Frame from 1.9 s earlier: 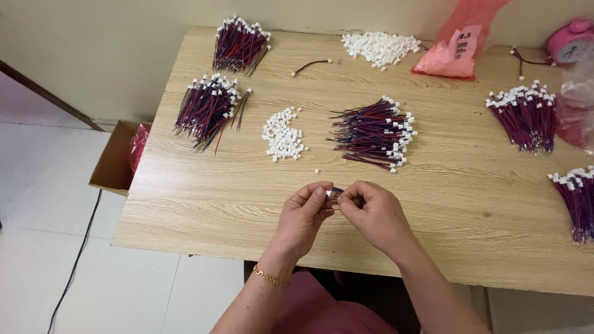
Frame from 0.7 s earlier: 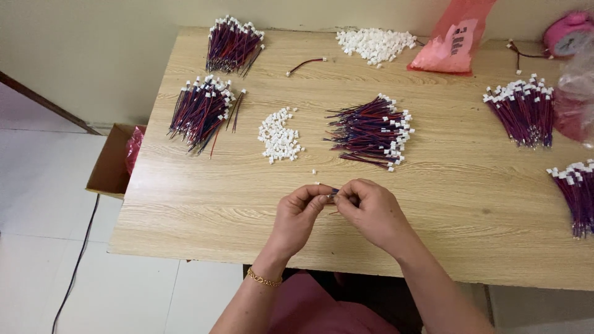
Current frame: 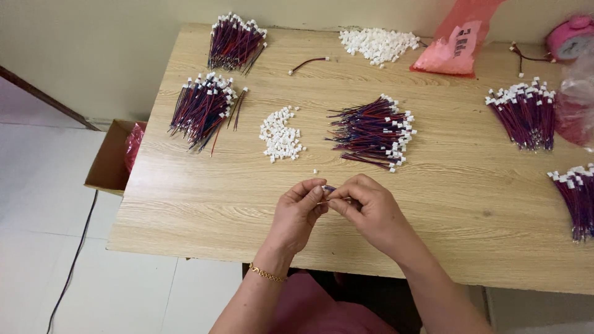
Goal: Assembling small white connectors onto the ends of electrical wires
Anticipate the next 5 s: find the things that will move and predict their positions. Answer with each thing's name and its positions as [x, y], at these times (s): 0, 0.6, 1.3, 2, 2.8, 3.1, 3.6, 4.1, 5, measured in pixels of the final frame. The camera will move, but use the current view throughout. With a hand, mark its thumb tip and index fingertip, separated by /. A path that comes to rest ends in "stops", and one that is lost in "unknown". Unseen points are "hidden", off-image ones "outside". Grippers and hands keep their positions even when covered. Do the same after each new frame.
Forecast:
red and blue wire lead: [367, 161] [367, 161] [367, 161] [367, 161] [368, 159] [372, 155] [355, 185] [344, 188] [336, 190]
left hand: [320, 187]/[325, 182] [322, 191]/[325, 185] [322, 195]/[325, 189] [319, 170]/[309, 169] [308, 172]/[303, 157] [354, 167]/[354, 145] [360, 188]/[364, 189] [331, 192]/[334, 193] [330, 189]/[331, 189]
right hand: [332, 201]/[331, 199] [338, 195]/[342, 197] [331, 196]/[335, 199] [340, 191]/[342, 188] [385, 175]/[387, 167] [394, 163]/[396, 153] [368, 183]/[365, 176] [350, 188]/[354, 176] [344, 189]/[343, 191]

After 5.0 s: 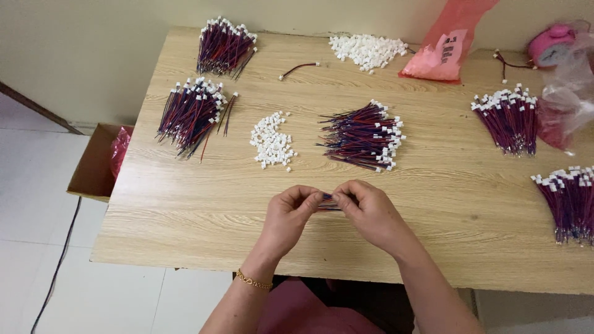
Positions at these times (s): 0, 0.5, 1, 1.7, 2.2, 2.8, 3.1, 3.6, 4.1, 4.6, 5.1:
red and blue wire lead: [328, 196] [324, 195] [340, 190] [328, 200] [330, 203] [331, 205] [328, 203] [326, 199] stops
small white connector: [289, 169] [289, 169] [299, 183] [313, 201] [322, 206] [325, 206] [321, 203] [314, 197] [316, 195] [317, 194] [320, 192]
left hand: [321, 194]/[323, 195] [318, 194]/[316, 190] [291, 169]/[289, 168] [311, 197]/[319, 192] [314, 198]/[324, 195] [318, 200]/[324, 196] [319, 199]/[327, 197] [309, 193]/[316, 189] stops
right hand: [335, 195]/[334, 196] [331, 198]/[330, 195] [334, 193]/[334, 195] [330, 205]/[330, 207] [332, 209]/[334, 212] [332, 208]/[337, 210] [331, 204]/[332, 207] [323, 207]/[320, 204] [327, 201]/[329, 202] [330, 197]/[331, 202] [331, 196]/[331, 201]

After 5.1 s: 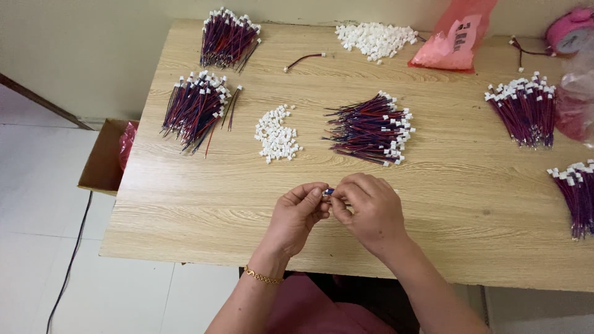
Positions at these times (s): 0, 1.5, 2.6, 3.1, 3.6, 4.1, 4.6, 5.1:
red and blue wire lead: [334, 193] [347, 188] hidden hidden hidden hidden hidden hidden
red and blue wire lead: hidden [353, 163] [353, 193] [345, 189] [335, 194] [332, 191] [335, 192] [351, 183]
left hand: [318, 190]/[325, 187] [316, 195]/[319, 187] [333, 194]/[338, 195] [324, 195]/[331, 197] [326, 197]/[329, 199] [312, 190]/[319, 185] [327, 195]/[327, 194] [305, 163]/[305, 157]
right hand: [337, 193]/[337, 198] [376, 172]/[379, 165] [372, 189]/[367, 183] [366, 181]/[360, 181] [346, 191]/[346, 182] [346, 192]/[344, 196] [345, 196]/[340, 187] [347, 185]/[346, 185]

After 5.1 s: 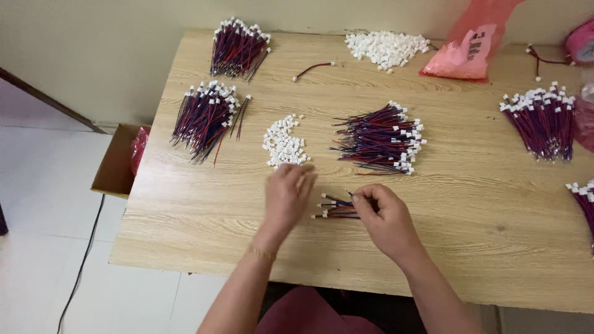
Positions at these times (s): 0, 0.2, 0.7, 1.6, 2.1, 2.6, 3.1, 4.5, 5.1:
red and blue wire lead: [360, 199] [361, 196] [357, 198] [343, 211] [343, 209] [344, 211] [343, 211] [346, 209] [344, 202]
left hand: [314, 176]/[314, 170] [311, 163]/[309, 155] [323, 180]/[322, 177] [326, 204]/[332, 196] [326, 203]/[332, 198] [328, 206]/[333, 201] [331, 206]/[336, 201] [328, 203]/[334, 199] [331, 200]/[333, 194]
right hand: [356, 200]/[355, 200] [356, 197]/[355, 199] [350, 202]/[350, 201] [346, 217]/[347, 220] [344, 218]/[346, 220] [346, 218]/[349, 219] [343, 214]/[344, 216] [345, 214]/[349, 219] [347, 206]/[348, 202]

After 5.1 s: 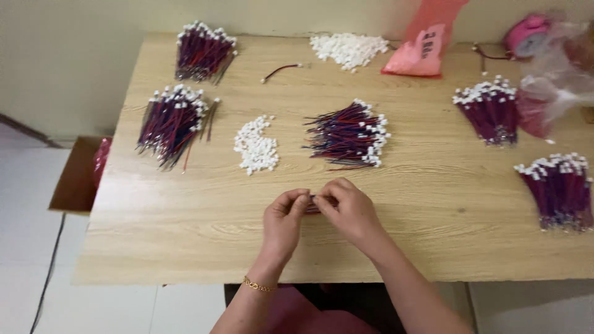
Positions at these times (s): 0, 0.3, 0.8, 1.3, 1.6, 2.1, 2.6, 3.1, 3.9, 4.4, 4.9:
red and blue wire lead: [316, 196] [333, 193] [333, 193] hidden hidden hidden hidden hidden hidden hidden hidden
red and blue wire lead: hidden [352, 166] [356, 167] [336, 198] [329, 191] [312, 204] [312, 203] [312, 201] [326, 195] [315, 205] [317, 203]
small white connector: hidden hidden hidden hidden hidden hidden hidden hidden hidden [296, 196] [308, 201]
left hand: [304, 196]/[306, 190] [298, 202]/[300, 192] [316, 195]/[315, 178] [324, 205]/[330, 205] [297, 202]/[302, 204] [307, 210]/[308, 210] [309, 202]/[310, 200] [307, 201]/[307, 200] [252, 174]/[245, 174] [290, 197]/[294, 191] [300, 200]/[306, 197]
right hand: [319, 199]/[320, 196] [375, 169]/[383, 160] [372, 175]/[379, 160] [352, 196]/[358, 178] [353, 190]/[359, 175] [318, 206]/[317, 206] [320, 204]/[316, 204] [316, 200]/[314, 199] [323, 195]/[321, 199] [316, 208]/[317, 208] [319, 212]/[321, 213]

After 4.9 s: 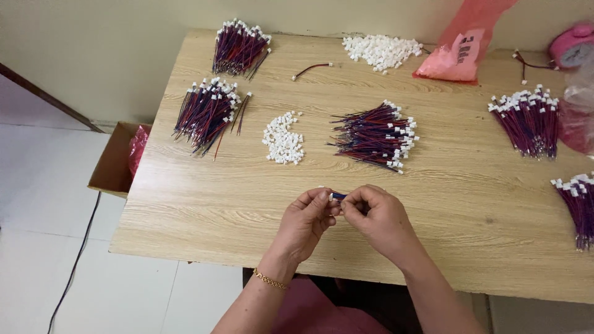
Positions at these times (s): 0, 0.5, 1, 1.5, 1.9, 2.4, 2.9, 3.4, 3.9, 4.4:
right hand: [343, 205]/[345, 207] [344, 206]/[345, 209] [345, 205]/[347, 207] [345, 205]/[349, 208] [346, 205]/[350, 208] [342, 207]/[347, 207] [338, 199]/[333, 194] [338, 198]/[343, 202] [340, 194]/[345, 200] [338, 190]/[342, 194]

